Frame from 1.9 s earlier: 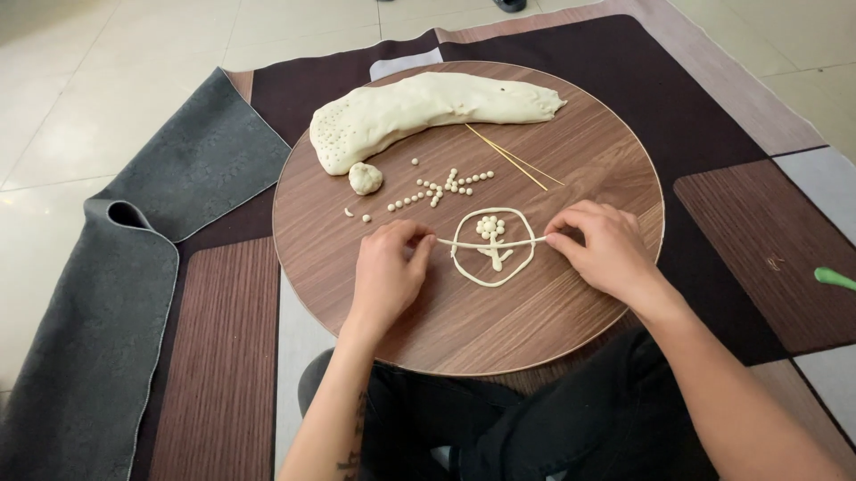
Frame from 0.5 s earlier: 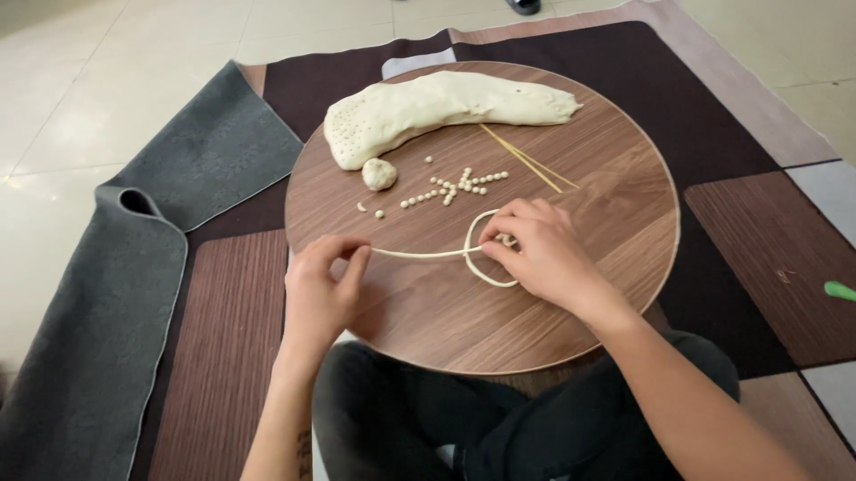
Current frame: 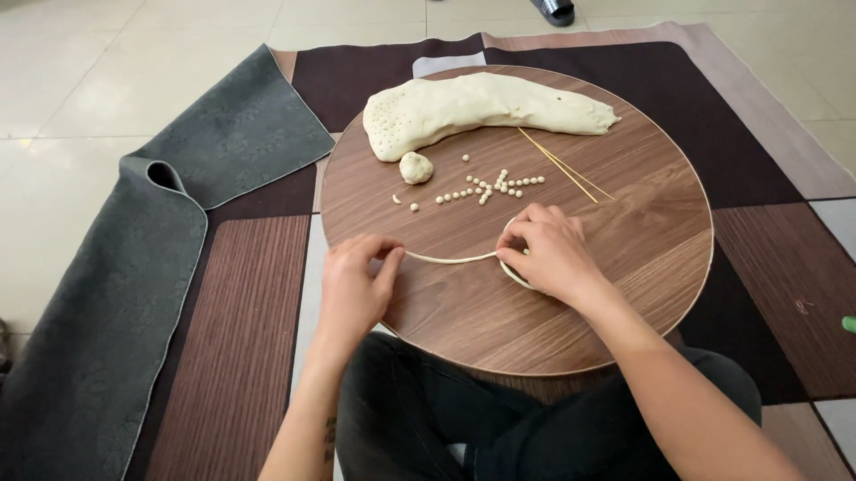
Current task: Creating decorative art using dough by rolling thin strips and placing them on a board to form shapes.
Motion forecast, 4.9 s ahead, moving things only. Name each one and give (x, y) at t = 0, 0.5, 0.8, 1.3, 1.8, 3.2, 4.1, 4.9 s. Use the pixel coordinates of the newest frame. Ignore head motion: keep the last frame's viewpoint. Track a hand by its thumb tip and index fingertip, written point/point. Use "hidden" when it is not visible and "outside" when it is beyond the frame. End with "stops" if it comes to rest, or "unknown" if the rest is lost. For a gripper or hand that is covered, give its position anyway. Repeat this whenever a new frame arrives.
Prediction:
left hand: (401, 253)/(403, 249) (390, 255)/(391, 252) (386, 259)/(385, 257) (382, 264)/(382, 261) (467, 279)/(464, 264) (489, 260)/(493, 252) (479, 202)/(479, 189) (512, 252)/(503, 224)
right hand: (501, 257)/(507, 255) (504, 254)/(508, 257) (506, 251)/(506, 254) (503, 254)/(505, 255) (508, 250)/(509, 256) (513, 254)/(511, 255) (613, 221)/(616, 201) (614, 124)/(618, 117)

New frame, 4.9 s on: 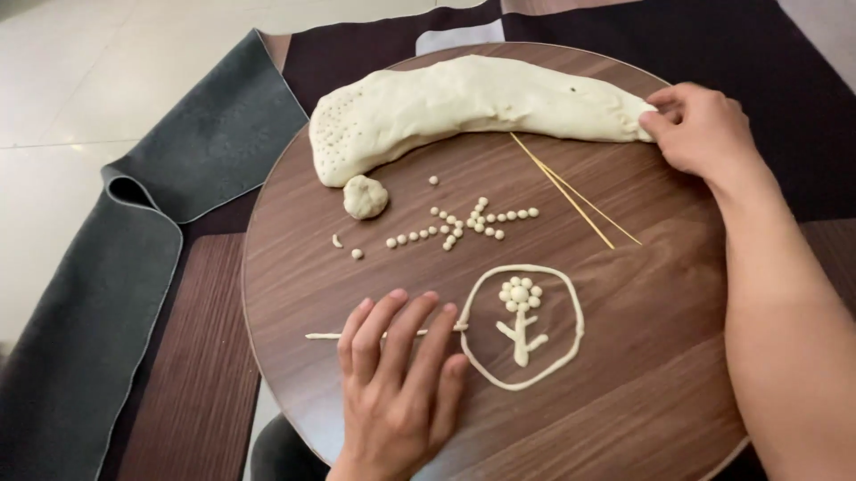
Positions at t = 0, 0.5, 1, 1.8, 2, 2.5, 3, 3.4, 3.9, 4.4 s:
thin dough strip: hidden hidden (756, 133) (528, 478) outside outside outside (537, 480) outside (503, 477)
left hand: (462, 355)/(451, 310) (463, 353)/(453, 314) (469, 367)/(460, 331) outside/(436, 462) outside outside outside outside/(509, 470) outside outside/(485, 446)
right hand: (650, 121)/(657, 109) (782, 84)/(774, 84) (785, 126)/(770, 117) (539, 471)/(512, 459) outside outside outside outside/(554, 440) outside/(575, 463) outside/(504, 433)

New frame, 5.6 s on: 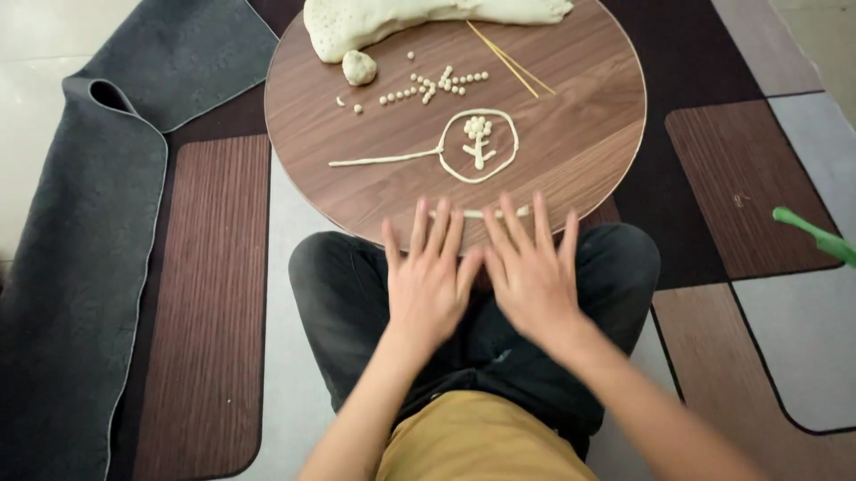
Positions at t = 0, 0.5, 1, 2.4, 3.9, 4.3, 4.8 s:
left hand: (482, 249)/(458, 207) (474, 260)/(453, 220) (475, 246)/(454, 204) (502, 273)/(472, 222) (464, 252)/(449, 213) (457, 261)/(441, 220) (460, 227)/(440, 190)
right hand: (490, 248)/(487, 208) (511, 250)/(505, 211) (513, 227)/(514, 192) (504, 261)/(515, 216) (520, 237)/(519, 202) (540, 239)/(551, 191) (466, 231)/(459, 193)

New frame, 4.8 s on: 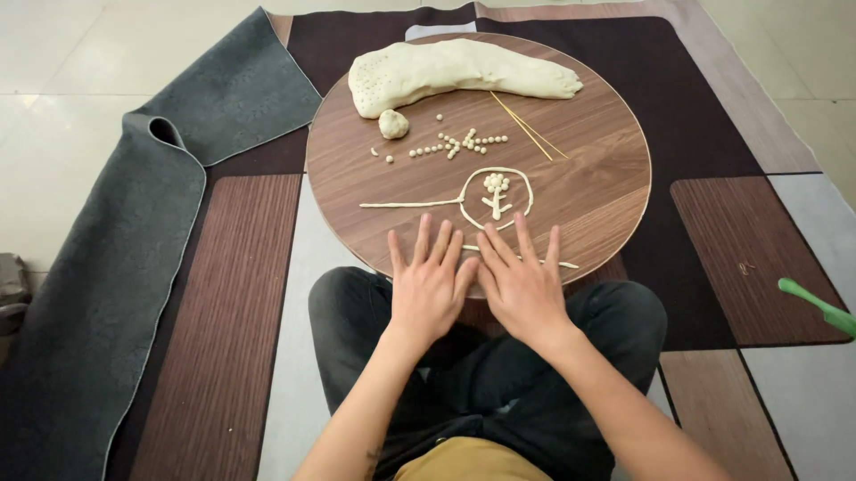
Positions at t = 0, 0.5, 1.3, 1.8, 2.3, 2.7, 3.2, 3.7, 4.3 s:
thin dough strip: (504, 255) (505, 261) (502, 248) (504, 255) (498, 255) (499, 260) (495, 254) (500, 254) (553, 196)
left hand: (477, 268)/(459, 235) (497, 288)/(482, 251) (480, 273)/(464, 237) (487, 284)/(465, 247) (468, 274)/(451, 241) (463, 298)/(442, 257) (452, 273)/(438, 239) (445, 256)/(441, 254) (516, 182)/(510, 181)
right hand: (481, 273)/(476, 238) (492, 295)/(488, 255) (540, 260)/(539, 232) (473, 280)/(470, 246) (476, 277)/(477, 244) (552, 291)/(556, 256) (550, 274)/(557, 239) (562, 251)/(565, 247) (610, 185)/(613, 181)

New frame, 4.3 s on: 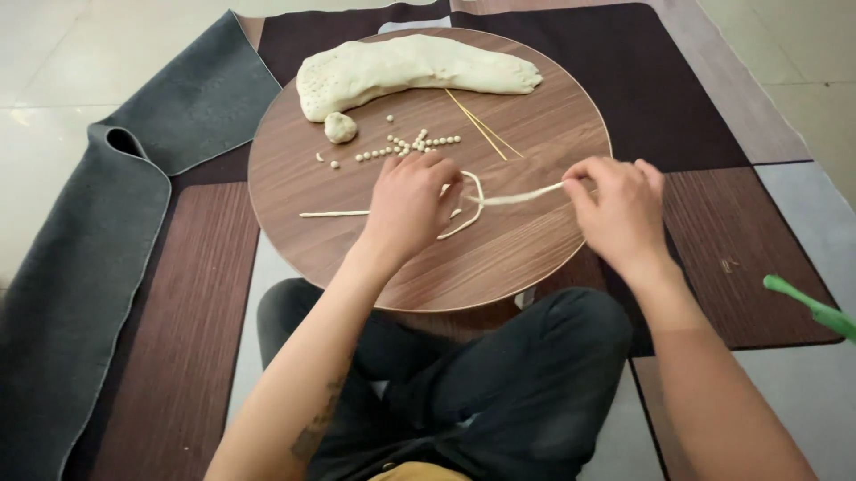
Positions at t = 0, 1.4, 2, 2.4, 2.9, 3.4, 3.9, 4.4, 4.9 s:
thin dough strip: (506, 200) (535, 201) (532, 203) (536, 205) (541, 206) (525, 209) stops
left hand: (458, 188)/(452, 187) (486, 202)/(489, 198) (456, 213)/(457, 208) (471, 218)/(471, 212) (426, 224)/(430, 206) (300, 240)/(289, 214) (285, 269)/(268, 233) (308, 242)/(308, 232) (365, 296)/(366, 285)
right hand: (565, 186)/(569, 181) (592, 200)/(592, 198) (592, 207)/(587, 202) (598, 209)/(595, 203) (600, 217)/(591, 203) (575, 223)/(583, 192) (493, 283)/(491, 252) (492, 168)/(493, 160) (541, 83)/(543, 81)

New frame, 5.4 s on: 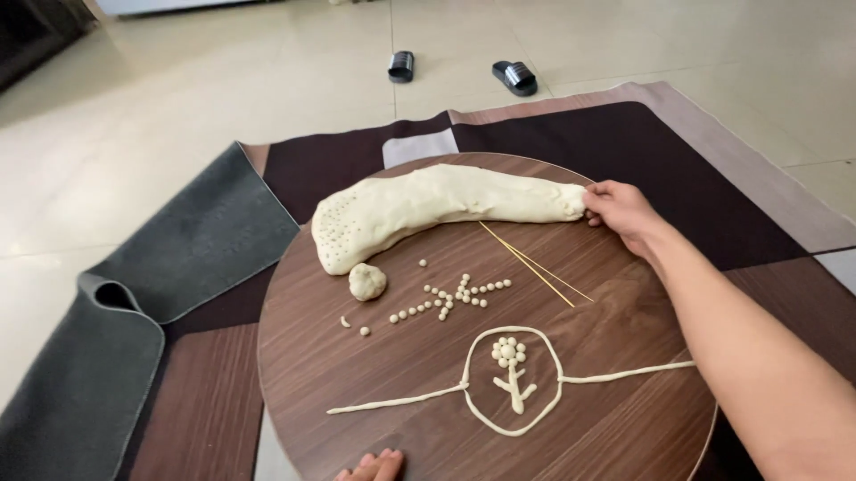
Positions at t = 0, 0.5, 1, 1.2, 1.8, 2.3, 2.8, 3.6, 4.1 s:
small dough piece: hidden hidden (636, 194) (612, 195) (597, 188) (632, 179) (628, 185) outside outside
left hand: (398, 473)/(399, 459) (392, 465)/(393, 441) (394, 455)/(394, 435) (396, 459)/(395, 438) (390, 467)/(390, 450) (392, 469)/(393, 446) (399, 469)/(397, 442) outside outside
right hand: (585, 197)/(579, 195) (599, 196)/(589, 192) (661, 181)/(642, 183) (625, 192)/(614, 185) (597, 188)/(589, 192) (637, 176)/(634, 175) (650, 176)/(634, 180) outside outside

